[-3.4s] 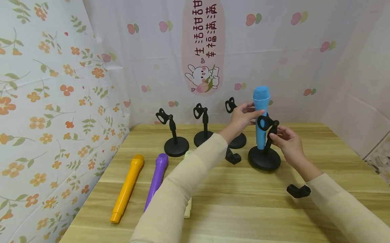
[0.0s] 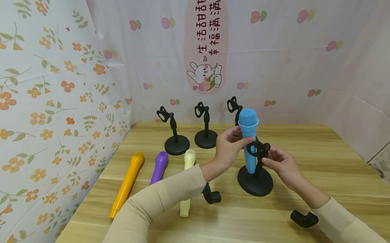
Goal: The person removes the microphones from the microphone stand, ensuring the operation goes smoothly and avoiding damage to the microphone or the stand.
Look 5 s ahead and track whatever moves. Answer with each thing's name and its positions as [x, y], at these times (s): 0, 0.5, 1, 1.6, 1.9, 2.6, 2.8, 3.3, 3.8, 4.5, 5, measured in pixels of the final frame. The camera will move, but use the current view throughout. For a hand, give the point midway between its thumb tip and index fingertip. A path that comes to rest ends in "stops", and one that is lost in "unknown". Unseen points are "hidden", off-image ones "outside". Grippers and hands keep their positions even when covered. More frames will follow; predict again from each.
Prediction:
blue toy microphone: [249, 140] [249, 140] [249, 140] [250, 141] [250, 141] [249, 137] [249, 135] [246, 132] [234, 123] [232, 130] [231, 136]
left hand: [253, 132] [253, 133] [253, 132] [254, 133] [254, 132] [252, 127] [250, 125] [246, 121] [232, 111] [230, 116] [230, 121]

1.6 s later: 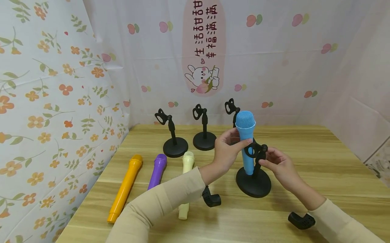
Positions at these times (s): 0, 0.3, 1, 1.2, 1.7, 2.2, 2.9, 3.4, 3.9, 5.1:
blue toy microphone: [247, 142] [247, 142] [246, 138] [246, 137] [243, 133] [231, 125] [229, 131] [229, 137] [227, 148] [224, 163]
left hand: [251, 134] [251, 133] [249, 128] [247, 126] [243, 123] [229, 113] [228, 118] [227, 122] [227, 132] [227, 145]

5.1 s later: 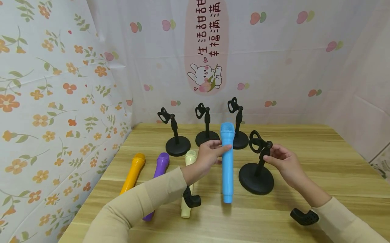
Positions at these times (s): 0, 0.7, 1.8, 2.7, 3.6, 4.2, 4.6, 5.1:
blue toy microphone: [227, 163] [226, 170] [225, 178] [228, 183] stops
black microphone stand: [260, 163] [268, 151] [274, 131] [273, 127] [270, 126] stops
left hand: [230, 144] [229, 150] [229, 158] [230, 164] stops
right hand: [267, 153] [276, 139] [281, 117] [279, 113] [275, 113] [273, 114] stops

